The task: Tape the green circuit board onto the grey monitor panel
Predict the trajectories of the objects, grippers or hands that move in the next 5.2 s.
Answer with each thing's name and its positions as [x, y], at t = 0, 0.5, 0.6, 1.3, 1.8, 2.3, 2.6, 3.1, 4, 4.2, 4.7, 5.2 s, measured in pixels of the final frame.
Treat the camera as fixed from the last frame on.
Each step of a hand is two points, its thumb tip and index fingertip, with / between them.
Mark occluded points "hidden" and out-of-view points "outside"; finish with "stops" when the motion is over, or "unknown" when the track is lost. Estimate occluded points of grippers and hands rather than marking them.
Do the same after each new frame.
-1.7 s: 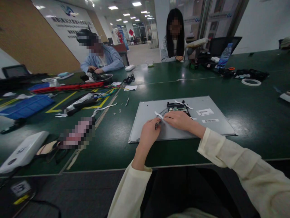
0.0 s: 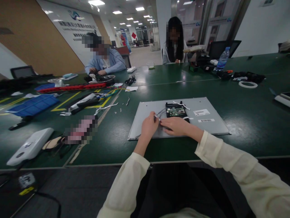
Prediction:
grey monitor panel: [177, 117] [177, 117] [177, 117] [177, 117] [177, 117] [177, 117] [177, 117] [177, 117] [176, 111] [186, 108] [210, 103] [225, 101]
green circuit board on black bracket with cables: [176, 111] [176, 111] [176, 111] [176, 111] [176, 111] [176, 111] [176, 111] [176, 111] [176, 111] [182, 101] [208, 94] [224, 95]
white tape strip: [157, 117] [158, 117] [158, 118] [157, 119] [158, 121] [158, 122] [159, 121] [159, 121] [209, 87] stops
left hand: [157, 119]/[156, 114] [156, 117]/[153, 110] [157, 117]/[153, 110] [157, 118]/[154, 112] [155, 117]/[153, 111] [157, 116]/[152, 110] [159, 117]/[153, 110] [158, 117]/[152, 110] [157, 98]/[153, 90] [157, 105]/[156, 97] [164, 111]/[166, 109] [166, 114]/[166, 117]
right hand: [165, 130]/[161, 126] [165, 135]/[160, 126] [164, 135]/[160, 126] [163, 132]/[160, 128] [164, 130]/[158, 127] [174, 114]/[169, 109] [190, 111]/[188, 106] [188, 113]/[186, 110] [175, 131]/[171, 119] [177, 121]/[176, 112] [192, 103]/[198, 99] [205, 97]/[215, 96]

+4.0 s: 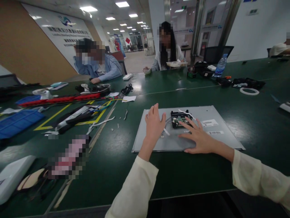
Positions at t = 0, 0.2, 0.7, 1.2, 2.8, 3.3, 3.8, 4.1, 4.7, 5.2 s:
grey monitor panel: [186, 128] [196, 124] [220, 115] [235, 113] [240, 112] stops
green circuit board on black bracket with cables: [181, 121] [188, 113] [215, 105] [231, 105] hidden [235, 102] [239, 99] [242, 83] [186, 117] [185, 121]
white tape strip: [166, 131] [166, 131] [166, 131] [166, 131] [166, 131] [166, 131] [166, 131] [219, 73] [165, 123] [164, 130]
white tape strip: [195, 135] [195, 135] [195, 135] [195, 135] [195, 135] [233, 107] [240, 103] [252, 85] [198, 126] [196, 129]
left hand: [163, 114]/[158, 105] [164, 121]/[162, 112] [171, 128]/[172, 125] [174, 131]/[174, 134] [177, 130]/[176, 135] [178, 131]/[177, 135] [178, 131]/[177, 135] [178, 131]/[177, 135] [159, 116]/[159, 116] [161, 120]/[163, 125]
right hand: [187, 152]/[180, 137] [186, 138]/[184, 127] [199, 115]/[204, 110] [212, 107]/[222, 106] unknown

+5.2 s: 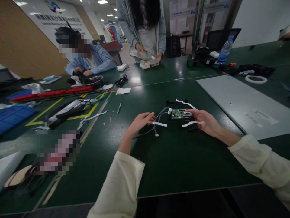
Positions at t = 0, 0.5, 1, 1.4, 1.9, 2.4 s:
white tape strip: [159, 124] [155, 124] [157, 122] [158, 120] [153, 120] [155, 127]
left hand: [154, 113]/[156, 119] [156, 121]/[156, 118] [156, 118]/[156, 114] [158, 118]/[160, 121] [156, 119]/[157, 120] [149, 114]/[147, 115]
right hand: [196, 111]/[187, 111] [195, 112]/[187, 112] [197, 111]/[187, 111] [198, 110]/[188, 111] [193, 115]/[186, 114] [191, 118]/[186, 111]

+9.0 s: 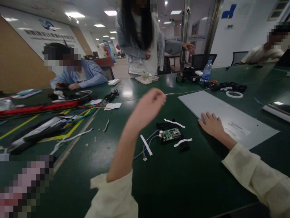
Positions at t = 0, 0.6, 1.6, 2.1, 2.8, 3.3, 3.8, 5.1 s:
grey monitor panel: [223, 115] [223, 115] [223, 115] [223, 115] [223, 115] [223, 115] [223, 115] [203, 141]
green circuit board on black bracket with cables: [170, 134] [172, 134] [171, 134] [172, 133] [173, 122] [173, 118] [172, 118] [165, 116]
white tape strip: [146, 145] [146, 145] [146, 145] [148, 144] [150, 143] [149, 141] [147, 142] [141, 138]
white tape strip: [183, 141] [183, 141] [183, 141] [183, 141] [179, 144] [181, 143] [189, 120] [192, 138]
right hand: [199, 120]/[203, 115] [199, 121]/[202, 116] [198, 121]/[201, 116] [199, 121]/[201, 116] [199, 122]/[202, 116] [184, 137]/[181, 135] [196, 124]/[193, 126] [199, 159]/[191, 142]

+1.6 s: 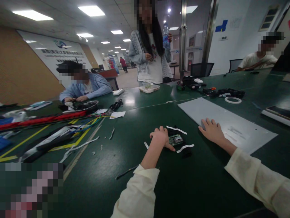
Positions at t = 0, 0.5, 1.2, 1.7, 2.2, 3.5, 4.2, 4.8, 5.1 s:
grey monitor panel: [223, 122] [223, 122] [223, 122] [223, 122] [223, 122] [204, 145] [189, 145] [176, 145] [174, 144]
green circuit board on black bracket with cables: [175, 140] [176, 139] [176, 128] [176, 125] [175, 124] [168, 122] [174, 127] [177, 134] [176, 138]
white tape strip: [147, 146] [151, 147] [156, 147] [155, 145] [153, 145] [148, 142] [150, 146] stops
white tape strip: [185, 147] [185, 147] [182, 149] [184, 148] [191, 126] [195, 143] [199, 125] [202, 112] [202, 112]
left hand: [176, 152]/[168, 130] [174, 149]/[168, 131] [175, 138]/[169, 119] [174, 136]/[169, 115] [173, 136]/[168, 115] [167, 132]/[162, 109] [172, 137]/[169, 113] [174, 146]/[172, 125] [174, 151]/[172, 127]
right hand: [200, 127]/[203, 121] [201, 127]/[203, 121] [201, 127]/[204, 122] [187, 142]/[184, 140] [197, 129]/[195, 132] [202, 163]/[194, 147] unknown

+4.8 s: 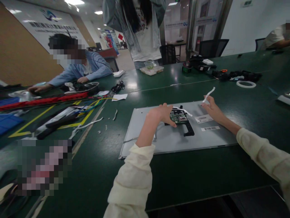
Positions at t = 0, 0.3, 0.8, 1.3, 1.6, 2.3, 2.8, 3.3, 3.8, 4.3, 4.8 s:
white tape strip: [208, 94] [208, 94] [208, 96] [207, 97] [206, 98] [205, 97] [194, 102] [193, 102] [192, 103] [189, 106] [188, 107]
left hand: [176, 128]/[174, 108] [175, 132]/[174, 110] [174, 110]/[173, 112] [185, 132]/[179, 122] [185, 138]/[180, 122] [177, 103]/[180, 107] [176, 110]/[178, 108] [174, 110]/[175, 108] [175, 109]/[176, 108] [175, 109]/[177, 111] [172, 109]/[176, 104]
right hand: [202, 105]/[204, 96] [202, 105]/[204, 96] [204, 105]/[203, 100] [204, 106]/[202, 102] [203, 106]/[202, 102] [201, 107]/[200, 101] [192, 118]/[190, 106] [191, 119]/[189, 106] [191, 120]/[188, 106] [190, 123]/[185, 108] [190, 123]/[185, 109]

